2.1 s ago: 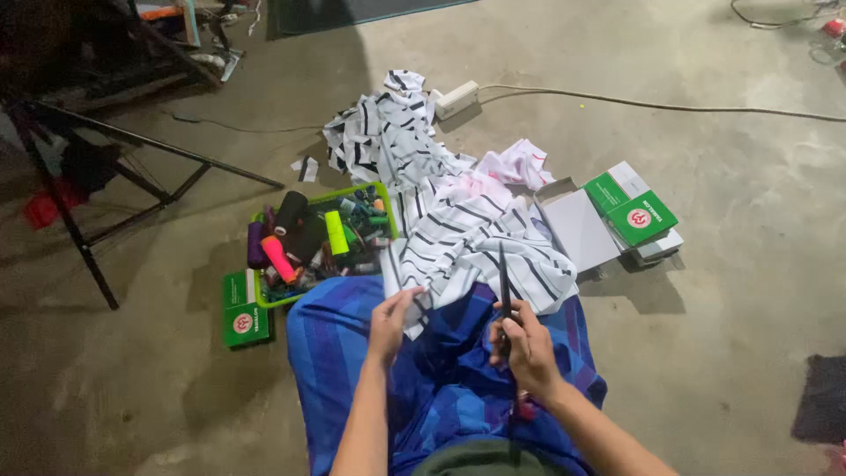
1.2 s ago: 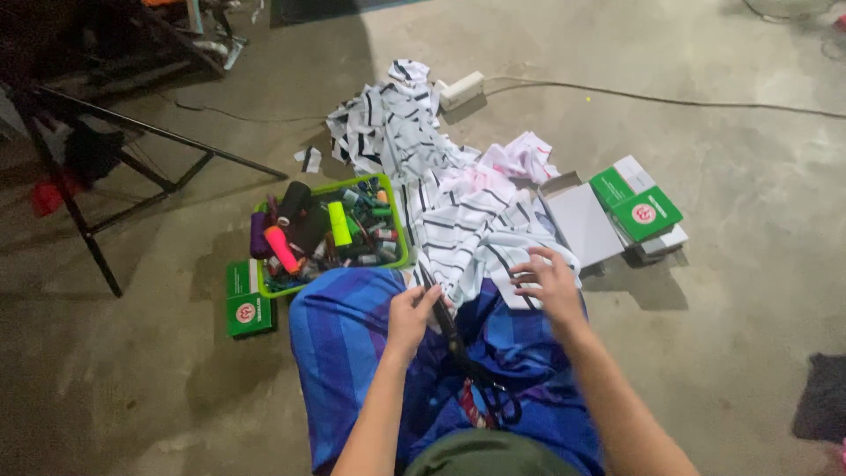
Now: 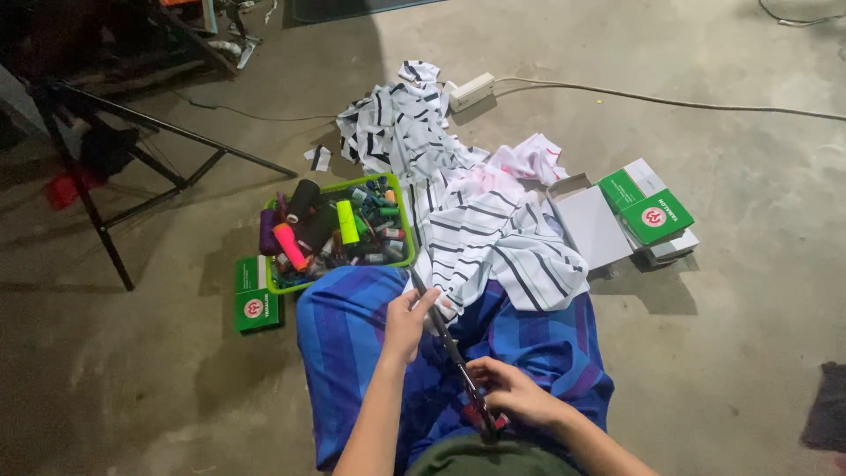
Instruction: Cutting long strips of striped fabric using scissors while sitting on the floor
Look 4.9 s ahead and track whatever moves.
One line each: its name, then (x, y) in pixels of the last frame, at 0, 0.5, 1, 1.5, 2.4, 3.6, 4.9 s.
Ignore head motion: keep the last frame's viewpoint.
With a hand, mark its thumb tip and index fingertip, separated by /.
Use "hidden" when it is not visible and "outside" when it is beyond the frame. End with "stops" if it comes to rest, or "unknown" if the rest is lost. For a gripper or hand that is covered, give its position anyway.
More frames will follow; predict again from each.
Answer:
large black scissors: (453, 352) (454, 339) (513, 276) (510, 243) (578, 223) (486, 330) (473, 337)
white fabric with black stripes: (492, 246) (492, 246) (472, 249) (462, 269) (475, 234) (477, 228) (472, 233)
left hand: (437, 290)/(446, 300) (446, 277)/(447, 280) (388, 312)/(401, 308) (412, 342)/(427, 326) (410, 276)/(416, 267) (415, 259)/(422, 240) (430, 260)/(416, 210)
right hand: (487, 405)/(463, 376) (473, 411)/(458, 371) (494, 346)/(517, 308) (519, 281)/(524, 250) (571, 275)/(587, 250) (515, 365)/(484, 350) (510, 389)/(473, 356)

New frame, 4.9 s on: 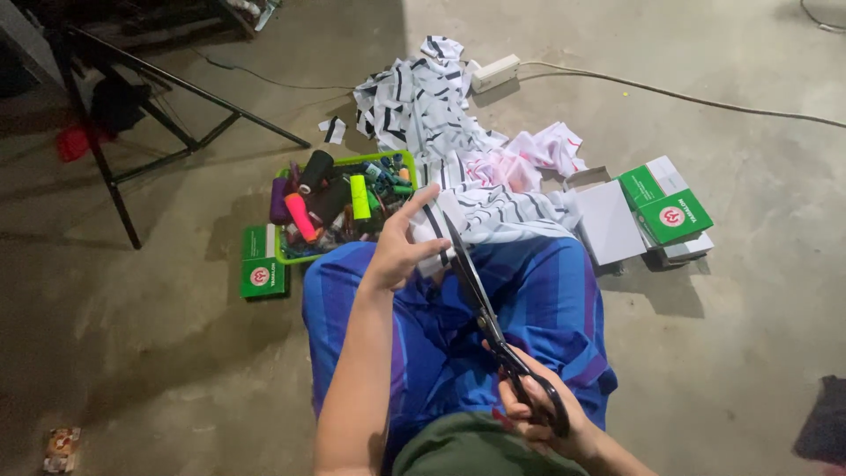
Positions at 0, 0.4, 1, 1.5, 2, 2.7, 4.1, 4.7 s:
left hand: (449, 242)/(438, 190) (451, 253)/(439, 195) (456, 260)/(442, 198) (453, 266)/(440, 200) (445, 240)/(446, 204) (452, 267)/(435, 195) (444, 258)/(426, 186) (454, 277)/(435, 191)
right hand: (523, 378)/(486, 343) (505, 378)/(479, 337) (506, 383)/(487, 339) (501, 384)/(491, 343) (500, 384)/(488, 338) (503, 392)/(481, 341) stops

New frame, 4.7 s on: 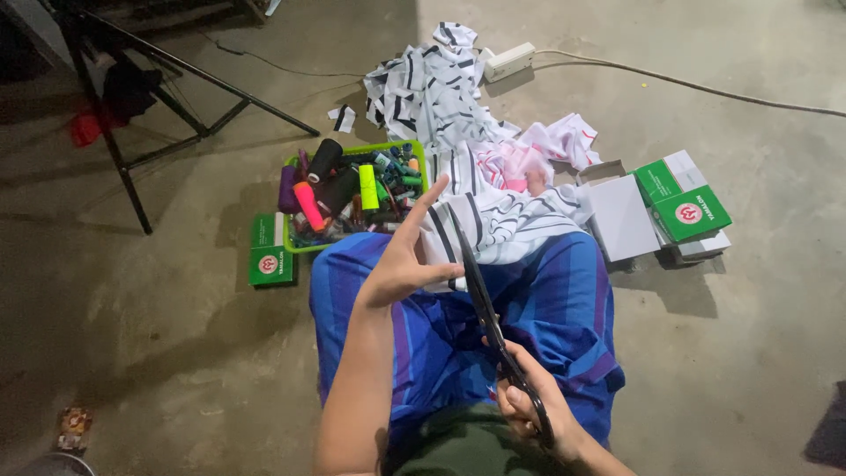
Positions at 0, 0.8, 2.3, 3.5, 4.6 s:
left hand: (465, 270)/(446, 182) (457, 255)/(451, 191) (459, 265)/(441, 198) (438, 239)/(439, 203) (449, 255)/(439, 202)

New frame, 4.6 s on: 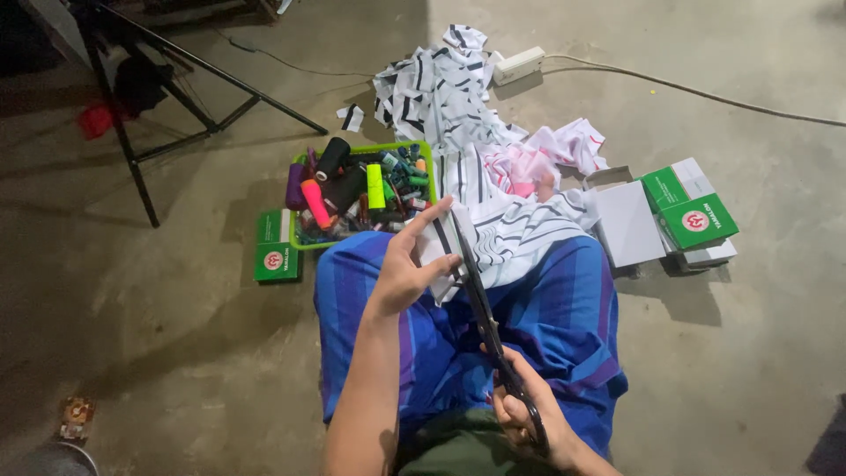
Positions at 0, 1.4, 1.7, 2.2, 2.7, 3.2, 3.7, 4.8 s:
left hand: (458, 256)/(449, 202) (459, 264)/(449, 203) (452, 247)/(450, 203) (468, 273)/(454, 197) (450, 241)/(453, 207) (470, 274)/(454, 196) (457, 262)/(453, 201) (470, 280)/(453, 197)
right hand: (507, 401)/(483, 348) (494, 397)/(493, 345) (496, 395)/(488, 345) (503, 396)/(493, 347) (495, 393)/(489, 343) (506, 400)/(488, 349) (490, 396)/(489, 345) (494, 396)/(486, 346)

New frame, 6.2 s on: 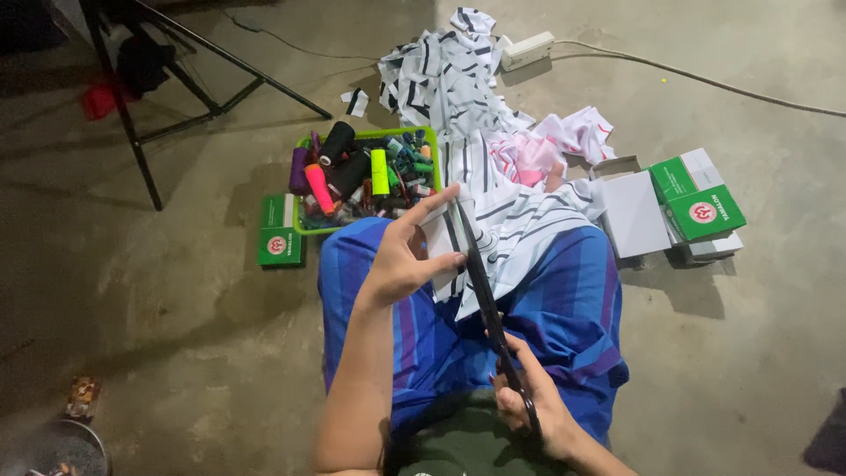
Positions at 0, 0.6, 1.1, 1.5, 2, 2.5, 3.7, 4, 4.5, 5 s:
large black scissors: (490, 315) (488, 315) (492, 313) (494, 312) (497, 308) (499, 297) (491, 283) stops
narrow striped fabric strip: hidden hidden (449, 247) (455, 242) (462, 243) (465, 254) (459, 284) hidden hidden hidden
left hand: (465, 257)/(456, 191) (451, 230)/(450, 187) (459, 235)/(447, 192) (456, 240)/(461, 227) (466, 248)/(466, 232) (477, 256)/(481, 245) (468, 290)/(469, 283) (480, 337)/(490, 334) (491, 345)/(489, 334) (509, 371)/(501, 300)
right hand: (500, 394)/(490, 336) (491, 387)/(491, 331) (497, 384)/(492, 330) (501, 386)/(492, 332) (500, 385)/(493, 326) (498, 366)/(502, 319) (498, 321)/(486, 326) (482, 349)/(464, 335) (470, 372)/(468, 341) (476, 351)/(473, 338)

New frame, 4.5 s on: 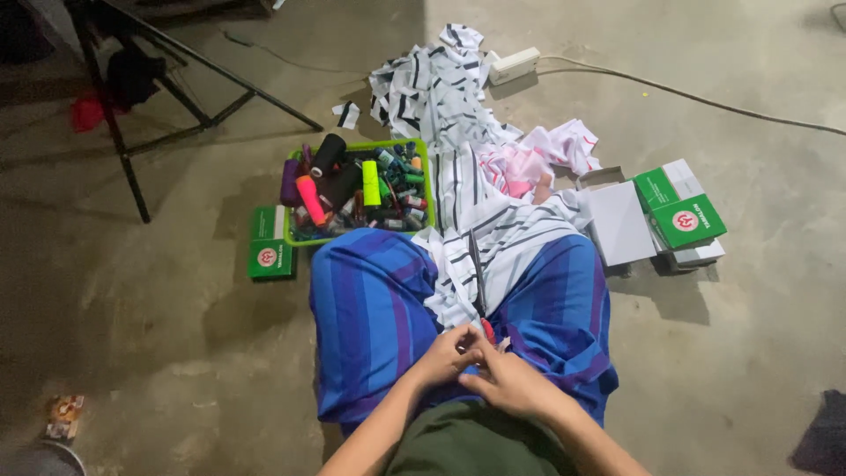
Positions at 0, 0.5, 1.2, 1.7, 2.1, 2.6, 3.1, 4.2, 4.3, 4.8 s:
narrow striped fabric strip: hidden hidden hidden hidden (464, 376) (459, 279) (494, 354) (503, 348) (503, 350) (504, 338)
left hand: (483, 352)/(481, 343) (501, 378)/(492, 308) (439, 348)/(447, 336) (475, 345)/(486, 335) (477, 353)/(477, 352) (379, 211)/(383, 197) (508, 400)/(518, 326) (504, 365)/(503, 338) (502, 365)/(502, 349) (503, 375)/(504, 363)
right hand: (462, 380)/(461, 350) (469, 359)/(465, 346) (516, 373)/(531, 358) (551, 362)/(543, 361) (518, 341)/(495, 304) (476, 354)/(484, 369) (487, 353)/(511, 375) (510, 346)/(491, 346) (509, 353)/(498, 353) (504, 337)/(494, 338)

